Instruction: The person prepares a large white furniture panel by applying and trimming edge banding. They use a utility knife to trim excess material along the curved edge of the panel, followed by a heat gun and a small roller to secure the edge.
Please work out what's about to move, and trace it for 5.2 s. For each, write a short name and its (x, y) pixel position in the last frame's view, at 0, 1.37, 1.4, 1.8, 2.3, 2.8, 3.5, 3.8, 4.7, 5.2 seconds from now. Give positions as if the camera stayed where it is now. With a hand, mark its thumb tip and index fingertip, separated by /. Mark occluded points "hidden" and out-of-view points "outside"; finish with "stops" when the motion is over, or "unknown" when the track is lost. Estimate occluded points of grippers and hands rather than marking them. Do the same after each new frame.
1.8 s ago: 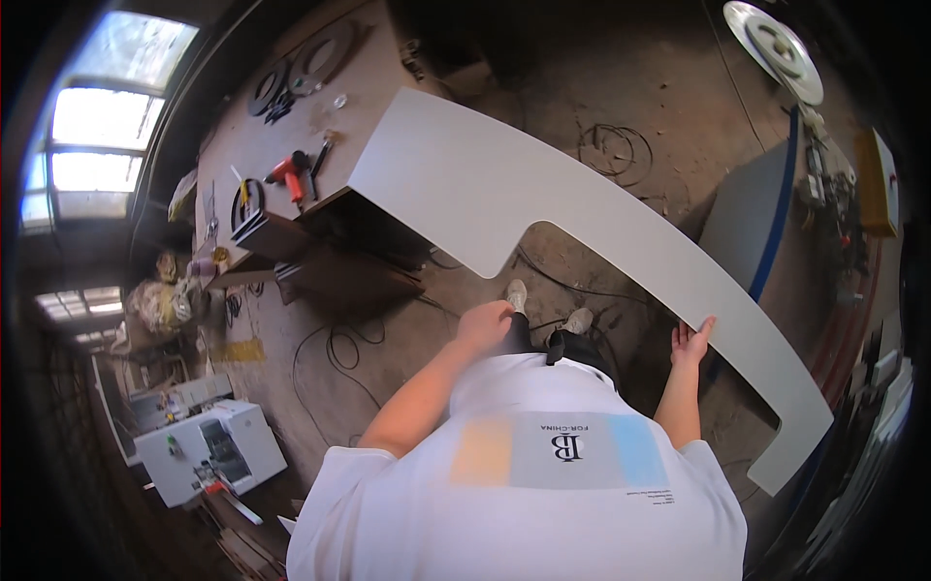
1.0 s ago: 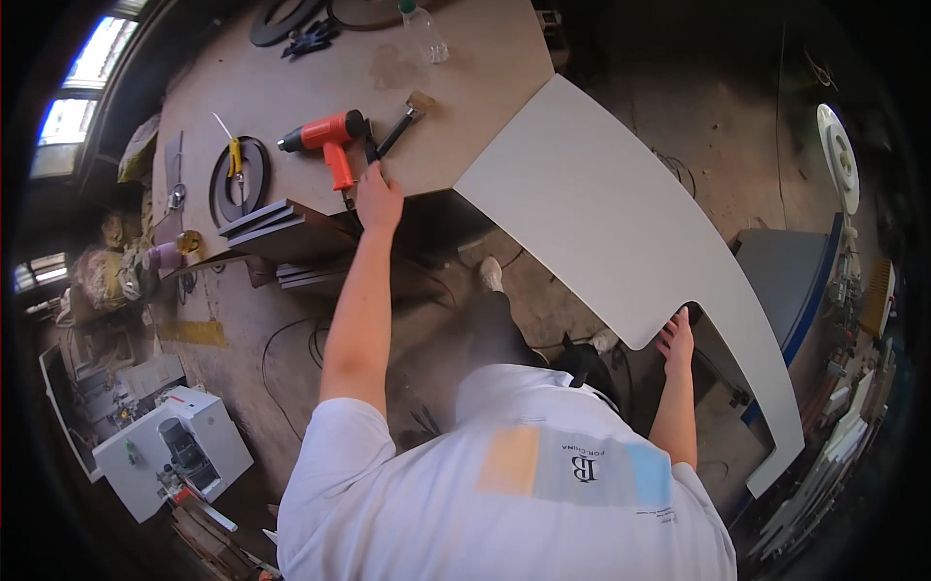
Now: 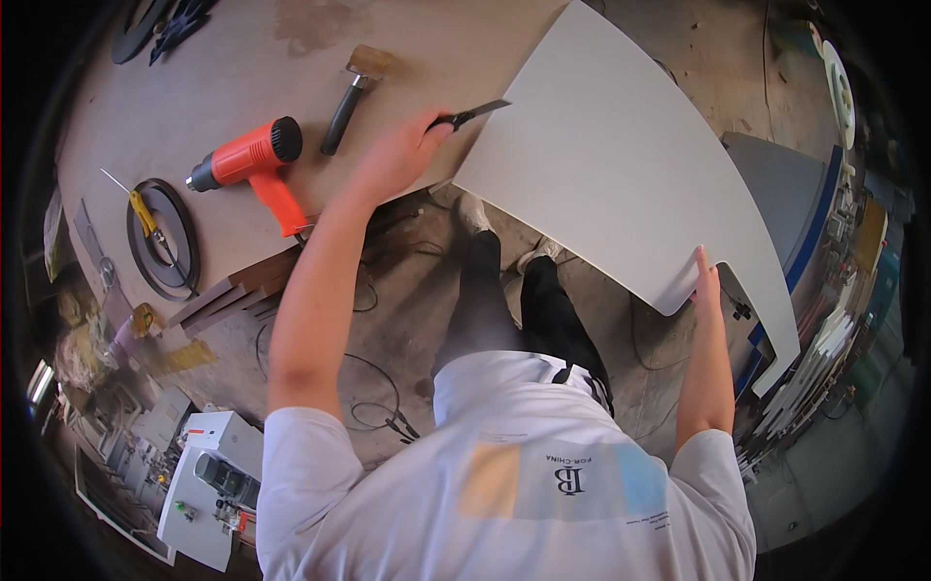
black utility knife: (457, 119) (428, 185) (428, 185) (430, 189) (442, 191) (472, 209) (521, 230) (532, 234) (590, 274) (618, 297)
left hand: (445, 126)/(441, 117) (429, 198)/(407, 208) (430, 199)/(406, 209) (433, 204)/(410, 214) (446, 208)/(420, 219) (472, 227)/(444, 233) (515, 252)/(487, 260) (525, 254)/(499, 260) (576, 289)/(555, 292) (609, 310)/(587, 311)
right hand: (700, 245)/(700, 254) (705, 247)/(701, 259) (705, 247)/(702, 260) (705, 249)/(705, 263) (705, 249)/(704, 262) (703, 248)/(706, 264) (699, 246)/(697, 266) (697, 252)/(703, 280) stops

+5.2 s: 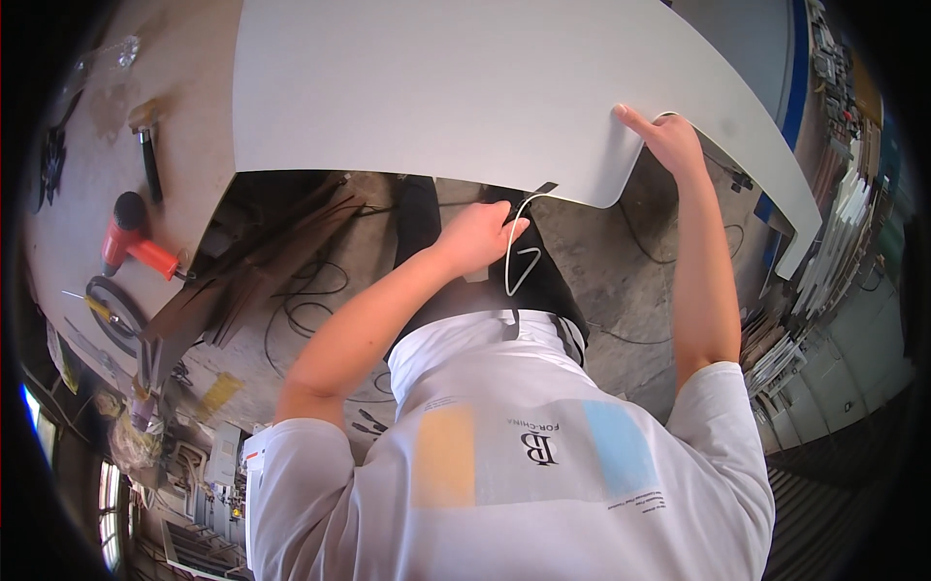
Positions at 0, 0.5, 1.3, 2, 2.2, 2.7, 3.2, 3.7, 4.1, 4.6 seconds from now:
black utility knife: (521, 205) (570, 212) (584, 212) (605, 199) (608, 187) (621, 160) (633, 133) (649, 134) (676, 157) (692, 177)
left hand: (526, 223)/(501, 232) (577, 227)/(552, 236) (599, 223)/(588, 238) (622, 201)/(626, 219) (627, 185)/(631, 199) (635, 157)/(640, 170) (649, 135)/(643, 159) (660, 145)/(641, 163) (680, 170)/(665, 176) (699, 189)/(679, 194)
right hand: (616, 111)/(654, 147) (608, 111)/(651, 145) (720, 54)/(724, 45) (709, 41)/(704, 39) (705, 43)/(701, 44) (706, 49)/(701, 49) (705, 52)/(699, 52) (700, 55)/(692, 59) (694, 56)/(686, 60) (681, 54)/(677, 63)

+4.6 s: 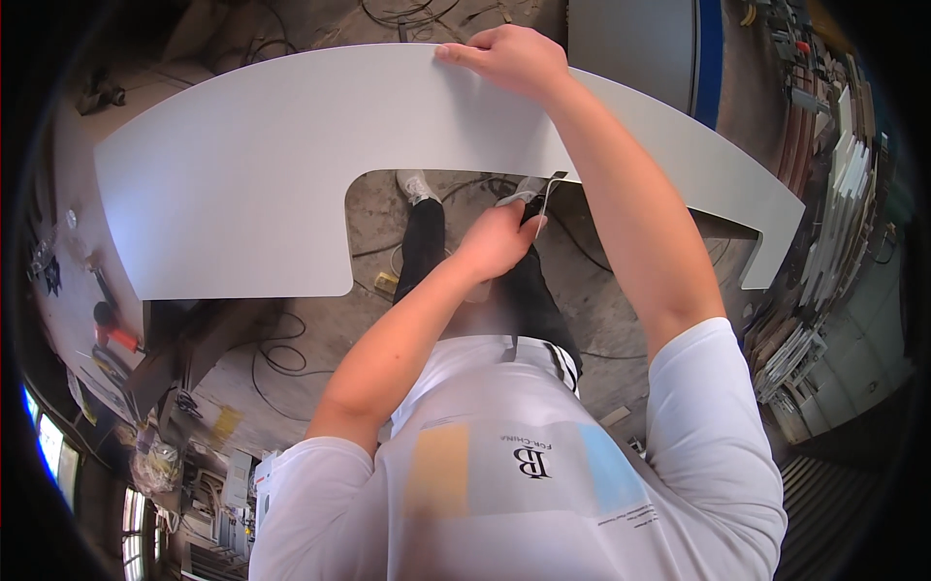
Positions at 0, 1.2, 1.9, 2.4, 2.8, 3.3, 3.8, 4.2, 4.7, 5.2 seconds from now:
black utility knife: (535, 205) (481, 179) (505, 185) (536, 188) (556, 205) (560, 193) (591, 197) (625, 201) (664, 205) (660, 206)
left hand: (544, 219)/(519, 230) (488, 195)/(464, 211) (511, 201)/(484, 214) (542, 205)/(512, 214) (558, 215)/(536, 223) (565, 209)/(534, 217) (599, 210)/(578, 220) (632, 216)/(608, 223) (668, 219)/(650, 226) (666, 218)/(649, 228)
right hand: (439, 58)/(475, 64) (715, 155)/(739, 135) (715, 158)/(738, 138) unknown

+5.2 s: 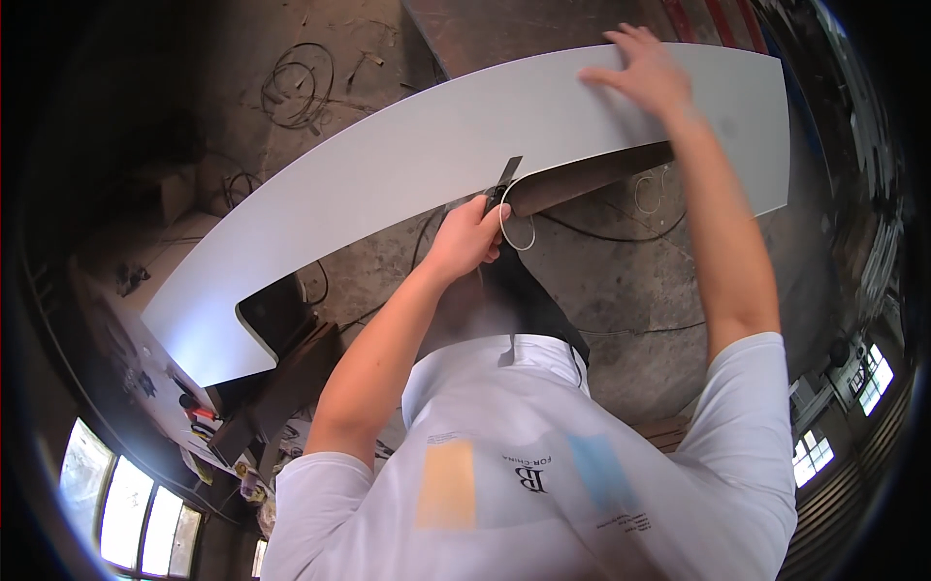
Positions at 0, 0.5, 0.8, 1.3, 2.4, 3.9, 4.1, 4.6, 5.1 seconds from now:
black utility knife: (498, 193) (524, 194) (559, 186) (617, 160) (644, 159) (662, 173) (665, 182) (663, 193) (654, 205)
left hand: (510, 204)/(497, 225) (538, 206)/(522, 229) (570, 198)/(554, 220) (629, 172)/(610, 192) (652, 170)/(641, 187) (661, 184)/(638, 179) (662, 195)/(639, 185) (663, 206)/(641, 201) (658, 223)/(637, 214)
right hand: (585, 78)/(612, 29) (633, 80)/(657, 36) (628, 82)/(654, 37) (619, 74)/(646, 36) (764, 156)/(765, 159) (758, 150)/(761, 154) (757, 147)/(761, 151) (750, 138)/(754, 146) (749, 129)/(752, 138)

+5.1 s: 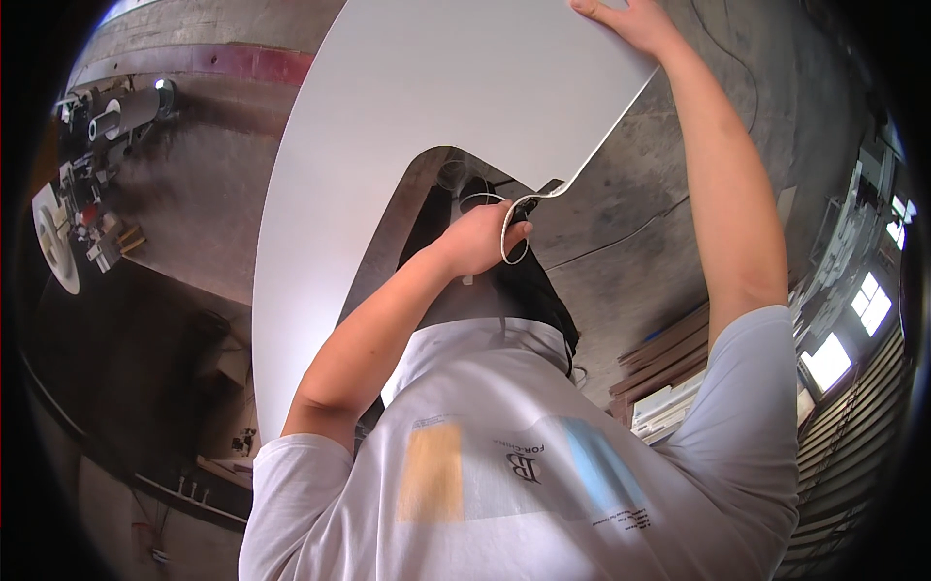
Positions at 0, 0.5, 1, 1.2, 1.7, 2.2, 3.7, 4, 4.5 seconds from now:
black utility knife: (524, 208) (568, 201) (654, 136) (688, 101) (625, 163) (540, 311) (331, 460) stops
left hand: (537, 229)/(513, 231) (585, 209)/(572, 221) (655, 135)/(640, 153) (681, 93)/(667, 114) (618, 163)/(601, 168) (545, 282)/(548, 281) (412, 443)/(410, 434) (365, 475)/(364, 474) (355, 470)/(361, 472)
right hand: (580, 4)/outside (568, 4)/outside (595, 18)/outside (596, 25)/outside (604, 12)/outside (632, 100)/(620, 95) (339, 423)/(328, 412) (321, 421)/(310, 413) (354, 428)/(347, 422)

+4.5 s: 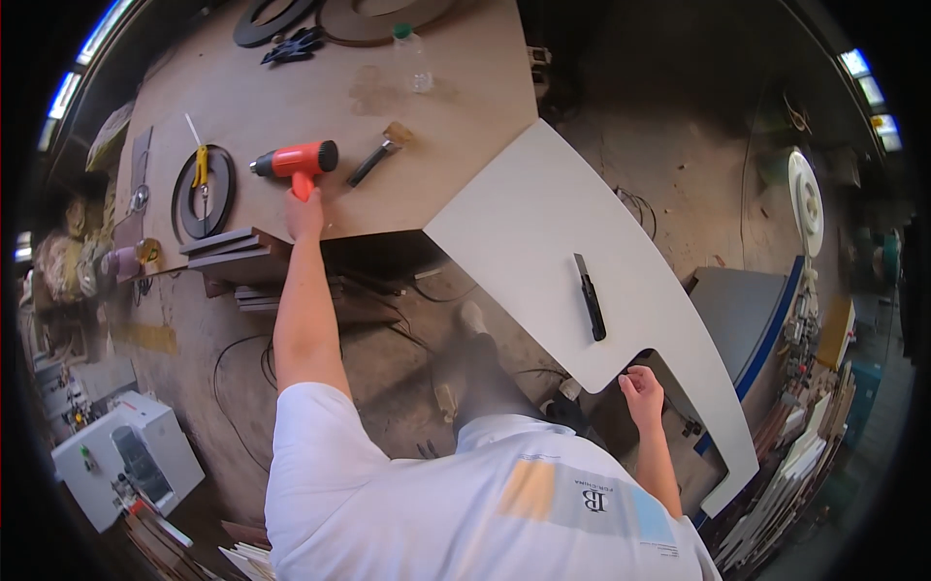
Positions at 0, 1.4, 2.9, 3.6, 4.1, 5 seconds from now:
orange heat gun: (297, 163) (470, 406) (665, 423) (663, 403) (653, 408) (655, 408)
small hand roller with black handle: (380, 153) (380, 153) (706, 336) (712, 336) stops
left hand: (317, 186)/(296, 189) (491, 421)/(464, 413) (654, 446)/(643, 427) (661, 433)/(644, 408) (654, 436)/(636, 412) (655, 438)/(637, 412)
right hand: (623, 378)/(630, 371) (427, 195)/(428, 182) (694, 340)/(696, 331) (702, 341)/(704, 332) stops

